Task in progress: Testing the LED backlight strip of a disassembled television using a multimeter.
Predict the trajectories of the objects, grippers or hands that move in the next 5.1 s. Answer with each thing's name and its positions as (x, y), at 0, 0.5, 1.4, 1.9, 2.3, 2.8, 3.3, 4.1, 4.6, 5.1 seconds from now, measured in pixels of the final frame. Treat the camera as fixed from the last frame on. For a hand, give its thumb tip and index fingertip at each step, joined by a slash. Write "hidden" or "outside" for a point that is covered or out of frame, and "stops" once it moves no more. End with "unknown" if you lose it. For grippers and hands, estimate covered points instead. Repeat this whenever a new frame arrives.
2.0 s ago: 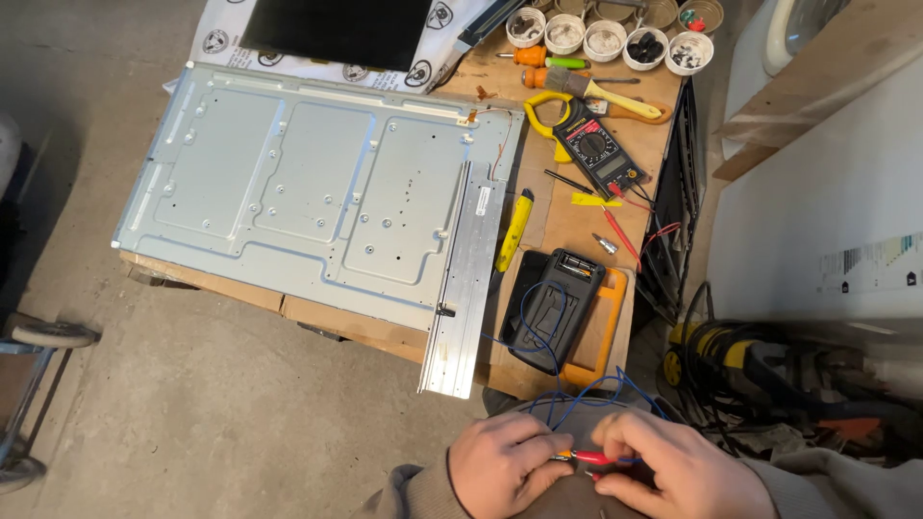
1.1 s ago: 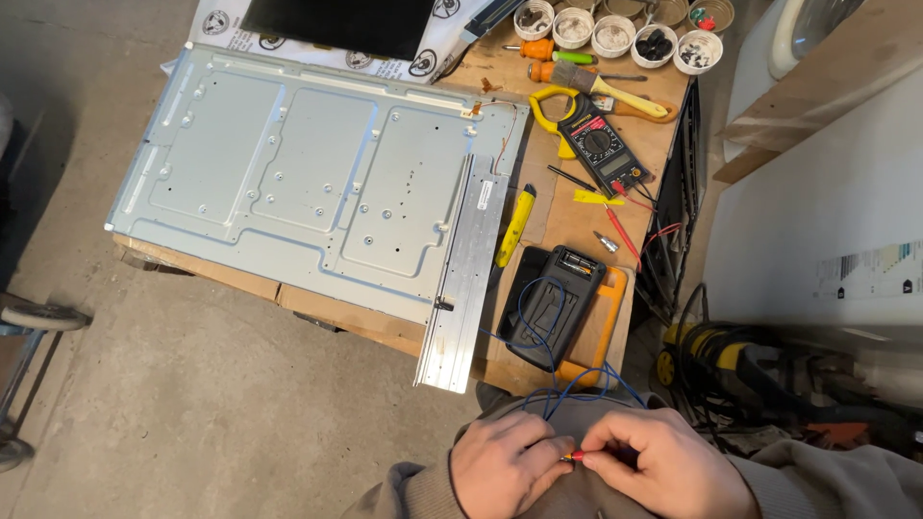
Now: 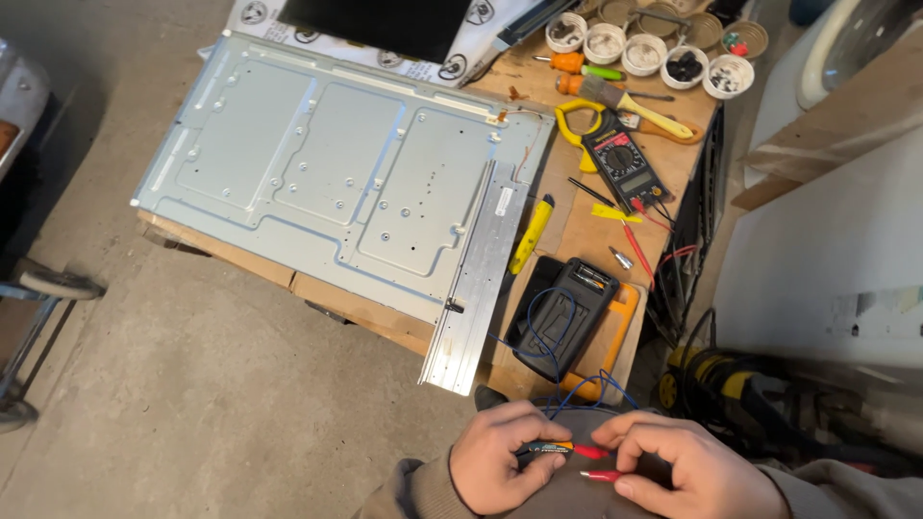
black and orange AA battery: (548, 447) (532, 408) (504, 372) (501, 377) (493, 369) (522, 395) (529, 396) (526, 410) stops
red alligator clip on blue wire: (588, 451) (561, 411) (511, 351) (508, 345) (531, 335) (569, 383) (574, 382) (575, 393) stops
red alligator clip on blue wire: (601, 476) (568, 347) (563, 338) (532, 359) (551, 351) hidden hidden hidden hidden hidden
left hand: (557, 464)/(564, 437) (549, 424)/(543, 405) (512, 373)/(511, 366) (509, 381)/(508, 370) (497, 374)/(494, 363) (528, 403)/(519, 388) (536, 409)/(523, 398) (536, 418)/(533, 397) stops
right hand: (623, 485)/(628, 470) (586, 354)/(581, 353) (541, 344)/(549, 321) (535, 356)/(514, 344) (550, 358)/(542, 345) (567, 396)/(562, 374) (578, 384)/(568, 375) (570, 396)/(569, 383) stops

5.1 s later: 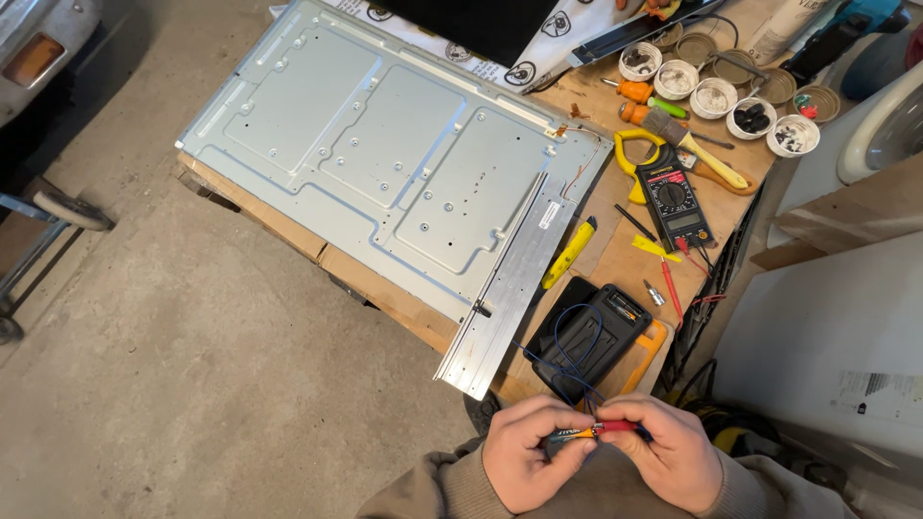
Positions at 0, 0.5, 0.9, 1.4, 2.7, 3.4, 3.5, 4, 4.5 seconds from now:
black and orange AA battery: (573, 434) (567, 431) (571, 438) (572, 440) (569, 436) (569, 428) (569, 425) (575, 425) (569, 414)
red alligator clip on blue wire: (616, 425) (618, 420) (621, 429) (617, 433) (614, 431) (615, 427) (615, 420) (607, 423) (613, 407)
left hand: (587, 447)/(587, 421) (583, 442)/(581, 418) (590, 451)/(586, 423) (590, 451)/(586, 427) (587, 445)/(576, 428) (588, 439)/(578, 421) (587, 436)/(577, 416) (592, 439)/(589, 416) (579, 426)/(570, 402)

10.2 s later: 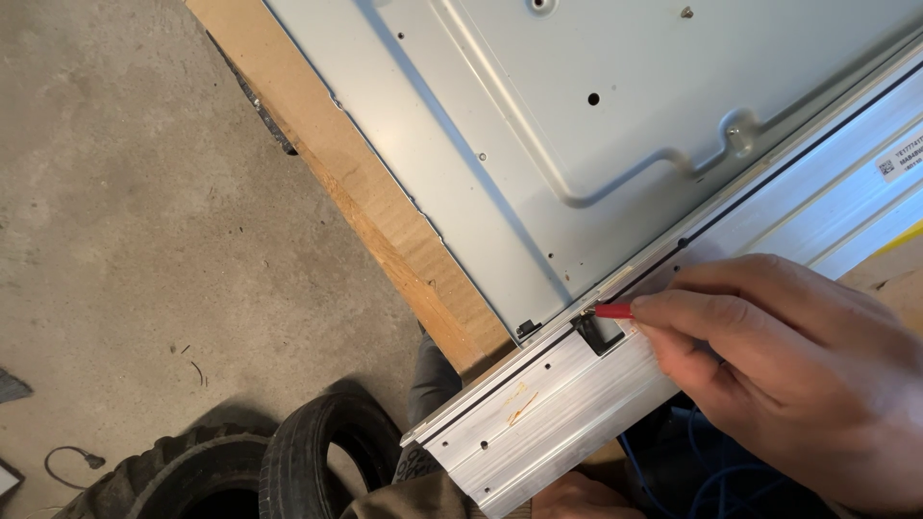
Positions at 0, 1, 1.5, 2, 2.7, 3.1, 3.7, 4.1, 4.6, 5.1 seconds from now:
red alligator clip on blue wire: (613, 310) (609, 309) (601, 314) (579, 326) (662, 400) stops
right hand: (644, 327)/(645, 295) (637, 320)/(651, 293) (637, 335)/(640, 306) (600, 365)/(598, 330) outside outside outside outside outside outside

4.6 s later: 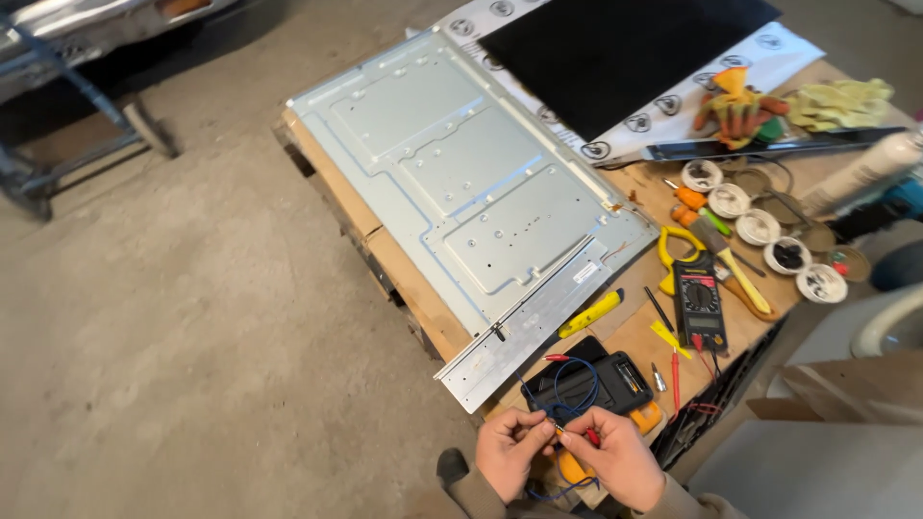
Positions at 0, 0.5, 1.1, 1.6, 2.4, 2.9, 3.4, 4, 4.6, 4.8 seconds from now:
black and orange AA battery: (555, 428) (547, 431) (535, 436) (564, 455) (560, 456) (590, 448) (584, 454) (586, 460) (579, 469) (577, 470)
red alligator clip on blue wire: (593, 437) (564, 432) (562, 440) (589, 450) (600, 447) (608, 444) (595, 454) (596, 458) (590, 469) (588, 469)
left hand: (547, 426)/(548, 422) (529, 425)/(527, 420) (515, 430)/(512, 428) (553, 449)/(552, 437) (578, 487)/(546, 460) (566, 494)/(558, 477) (559, 483)/(560, 479) (555, 481)/(575, 450) (573, 476)/(569, 464) (566, 472)/(565, 456)
right hand: (567, 437)/(569, 438) (567, 442)/(547, 427) (568, 455)/(547, 426) (581, 463)/(557, 436) (570, 465)/(563, 463) (586, 453)/(584, 441) (577, 469)/(570, 454) (574, 473)/(562, 451) (571, 487)/(564, 441) (573, 491)/(567, 446)

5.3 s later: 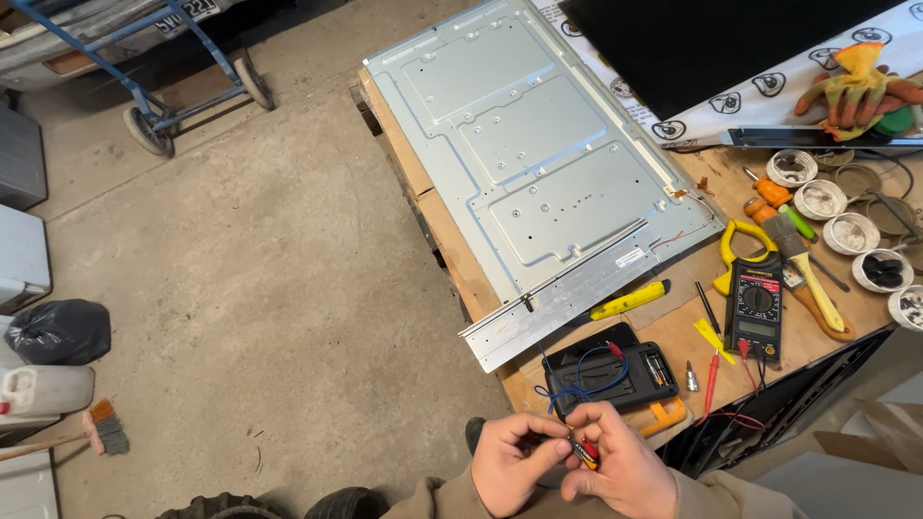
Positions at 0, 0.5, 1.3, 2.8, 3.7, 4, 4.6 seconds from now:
black and orange AA battery: (583, 454) (567, 456) (557, 477) (537, 458) (551, 442) (564, 443) (571, 488)
red alligator clip on blue wire: (591, 450) (583, 457) (608, 467) (567, 460) (601, 432) (604, 431) (600, 442)
left hand: (563, 448)/(564, 436) (551, 437)/(544, 428) (557, 465)/(555, 458) (566, 462)/(545, 452) (561, 447)/(555, 438) (559, 452)/(557, 443) (568, 467)/(566, 454)
right hand: (569, 486)/(574, 425) (571, 482)/(554, 424) (597, 485)/(583, 459) (586, 471)/(583, 467) (570, 466)/(568, 438) (572, 456)/(568, 442) (579, 472)/(573, 463)

